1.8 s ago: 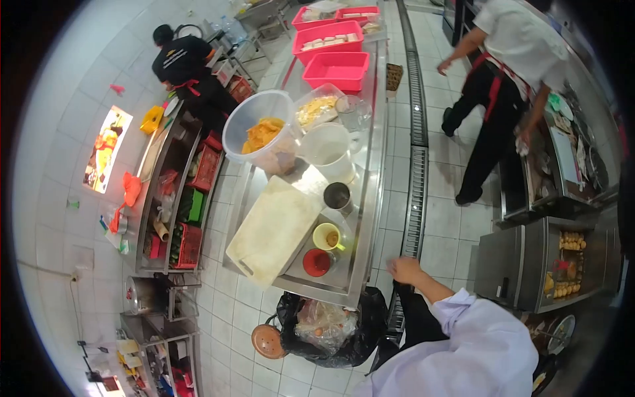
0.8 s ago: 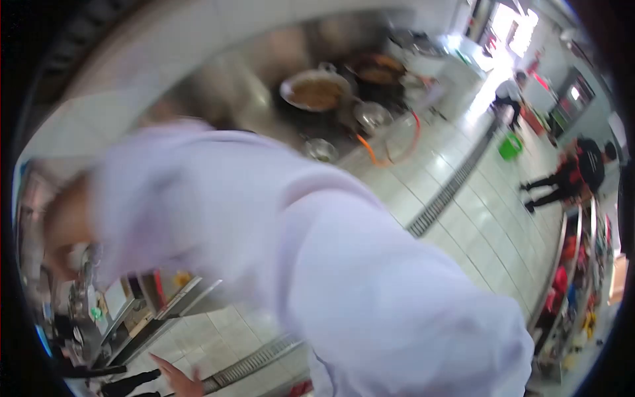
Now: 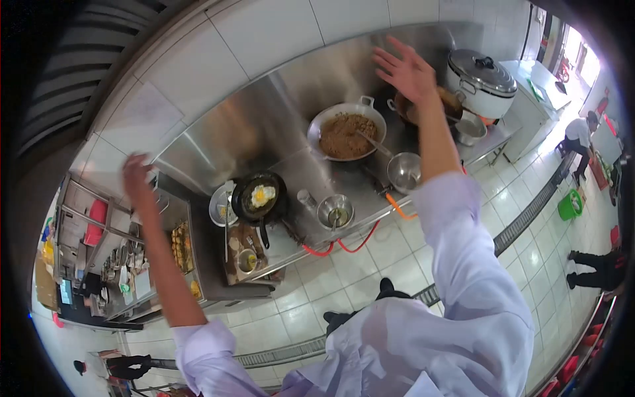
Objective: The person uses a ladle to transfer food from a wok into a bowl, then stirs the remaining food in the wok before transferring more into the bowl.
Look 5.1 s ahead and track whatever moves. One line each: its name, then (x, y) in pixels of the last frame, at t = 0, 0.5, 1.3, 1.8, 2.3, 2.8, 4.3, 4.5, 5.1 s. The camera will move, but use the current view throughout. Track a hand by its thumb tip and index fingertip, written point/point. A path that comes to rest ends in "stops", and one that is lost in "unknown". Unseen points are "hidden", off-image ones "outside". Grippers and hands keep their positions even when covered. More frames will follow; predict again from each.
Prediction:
long-handled metal spatula: (451, 116) (451, 116) (451, 116) (450, 111) (466, 93) (460, 93) (454, 98) stops
perforated metal colander: (469, 127) (469, 127) (469, 127) (469, 127) (464, 127) (468, 134) (440, 154) stops
dull aluminium basin: (468, 140) (468, 140) (468, 140) (468, 140) (468, 140) (468, 140) (447, 142) (447, 136) (447, 136)
shiny steel mixing bowl: (405, 172) (405, 172) (405, 172) (405, 172) (405, 172) (405, 172) (405, 172) (401, 167) (383, 191)
left hand: (138, 161)/(140, 152) (533, 187)/(531, 148) (492, 139)/(509, 123) (456, 135)/(459, 145) (474, 135)/(476, 140) (478, 143)/(475, 148) (435, 166)/(433, 178) (412, 179)/(410, 190) (400, 202)/(395, 211)
right hand: (407, 48)/(385, 39) (452, 88)/(449, 92) (503, 124)/(505, 130) (460, 125)/(459, 115) (482, 106)/(476, 98) (480, 103)/(472, 97) (470, 108)/(461, 91) stops

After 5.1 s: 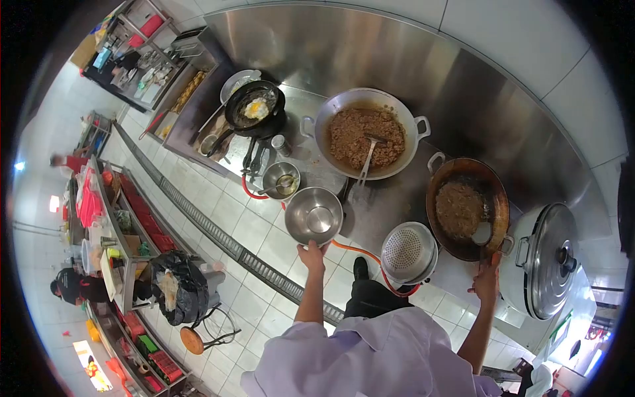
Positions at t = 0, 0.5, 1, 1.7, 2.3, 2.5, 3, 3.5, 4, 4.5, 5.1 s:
long-handled metal spatula: (482, 246) (479, 248) (507, 246) (541, 247) (528, 248) (507, 246) (537, 257) (505, 247) (511, 239) (530, 235) (537, 234)
perforated metal colander: (407, 251) (407, 251) (409, 253) (382, 243) (382, 242) (383, 240) (390, 232) stops
dull aluminium basin: (417, 261) (417, 261) (417, 259) (406, 250) (390, 249) (390, 245) (395, 237) stops
shiny steel mixing bowl: (314, 216) (304, 190) stops
left hand: (313, 240)/(307, 239) (306, 209)/(304, 212) (376, 259)/(373, 260) (360, 257)/(352, 257) (365, 262)/(358, 267) (368, 260)/(363, 267) (372, 252)/(368, 256) (374, 249)/(370, 251) (403, 275)/(398, 281) (420, 269)/(417, 273) (418, 274)/(413, 276)
right hand: (477, 279)/(499, 254) (480, 274)/(497, 258) (502, 264)/(504, 262) (516, 260)/(520, 258) (497, 258)/(499, 259) (484, 252)/(484, 252) (510, 253)/(512, 254) (482, 248)/(481, 248) (483, 255)/(484, 251) (500, 266)/(502, 261) (503, 267)/(504, 262)

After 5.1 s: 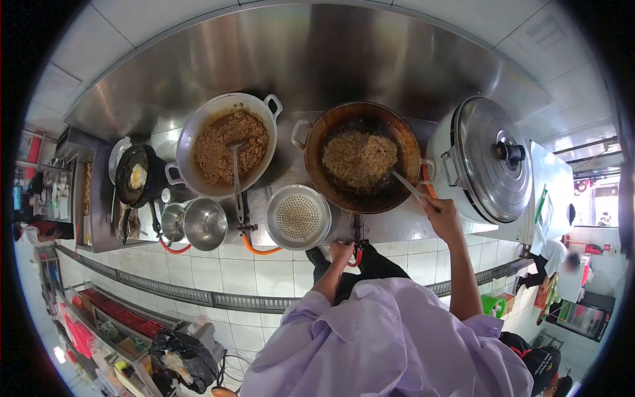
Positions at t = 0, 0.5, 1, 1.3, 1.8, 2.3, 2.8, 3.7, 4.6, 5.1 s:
long-handled metal spatula: (406, 185) (403, 193) (403, 195) (403, 197) (394, 197) (393, 203) (399, 182) (403, 193) (316, 227) (315, 240)
left hand: (353, 241)/(350, 245) (354, 245)/(351, 243) (353, 242)/(351, 245) (353, 243)/(350, 244) (348, 245)/(346, 245) (346, 245)/(345, 249) (322, 259)/(313, 254) (289, 321)/(291, 321) (276, 272)/(272, 266) (284, 249)/(284, 248)
right hand: (426, 203)/(426, 196) (422, 211)/(424, 203) (423, 214)/(425, 209) (423, 215)/(424, 209) (409, 215)/(412, 209) (399, 213)/(399, 208) (415, 207)/(416, 198) (422, 215)/(420, 202) (353, 245)/(341, 231) (352, 264)/(339, 251)

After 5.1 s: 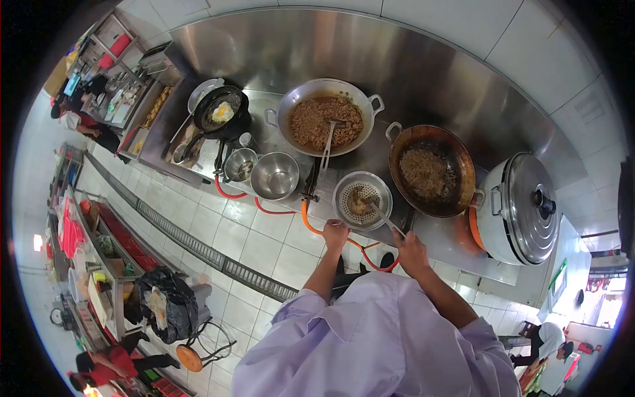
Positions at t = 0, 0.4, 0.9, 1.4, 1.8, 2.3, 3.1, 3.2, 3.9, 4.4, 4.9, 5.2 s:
long-handled metal spatula: (383, 215) (383, 216) (385, 211) (380, 225) (373, 206) (425, 197) (453, 188) (454, 189) (467, 165) (446, 144) (461, 162) (465, 165)
left hand: (343, 222)/(342, 222) (344, 219)/(344, 221) (349, 217)/(349, 221) (348, 221)/(348, 224) (351, 219)/(349, 223) (355, 223)/(354, 226) (337, 237)/(335, 240) (330, 250)/(327, 252) (307, 278)/(308, 276) (313, 295)/(315, 296) (314, 304)/(313, 302) (311, 295)/(310, 293)
right hand: (406, 246)/(399, 232) (399, 248)/(394, 231) (401, 245)/(397, 227) (396, 259)/(392, 241) (385, 241)/(381, 222) (452, 241)/(446, 222) (467, 196)/(467, 197) (465, 195)/(466, 197) (480, 163)/(482, 164) (470, 150)/(469, 144) (478, 159)/(478, 159) (479, 167)/(479, 164)

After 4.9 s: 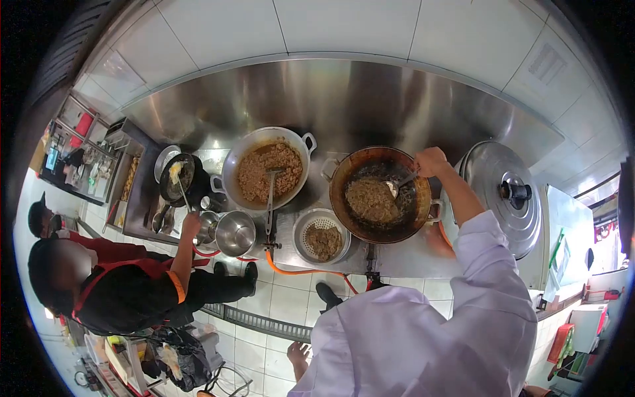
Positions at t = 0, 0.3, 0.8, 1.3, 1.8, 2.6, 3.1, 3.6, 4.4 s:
long-handled metal spatula: (406, 180) (411, 181) (419, 204) (408, 211) (393, 220) (393, 211) (393, 211) (407, 211) (402, 215)
left hand: (295, 341)/(296, 339) (289, 335)/(289, 333) (290, 335)/(290, 334) (294, 336)/(294, 334) (286, 330)/(287, 328) (290, 322)/(291, 322) (291, 330)/(293, 331) (295, 336)/(297, 338) (296, 340)/(297, 340)
right hand: (424, 171)/(424, 171) (428, 179)/(427, 174) (435, 194)/(435, 190) (424, 205)/(426, 201) (404, 226)/(405, 225) (398, 221)/(404, 220) (403, 223)/(409, 221) (421, 224)/(427, 222) (419, 225)/(427, 222)

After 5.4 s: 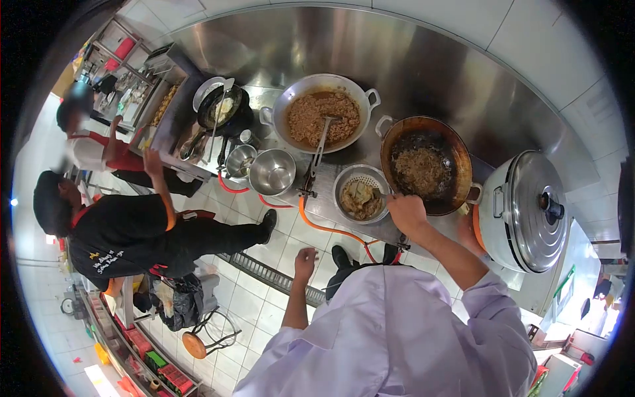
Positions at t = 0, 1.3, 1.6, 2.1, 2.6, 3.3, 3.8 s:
long-handled metal spatula: (382, 197) (376, 206) (384, 202) (464, 179) (444, 176) (450, 180) (461, 187)
left hand: (313, 251)/(314, 250) (332, 211)/(334, 208) (333, 214)/(335, 211) (307, 236)/(308, 234) (349, 217)/(347, 215) (326, 231)/(326, 230) (322, 238)/(322, 236)
right hand: (396, 207)/(396, 203) (396, 227)/(398, 226) (406, 226)/(408, 225) (481, 204)/(480, 208) (464, 187)/(466, 190) (469, 195)/(467, 195) (484, 202)/(481, 202)

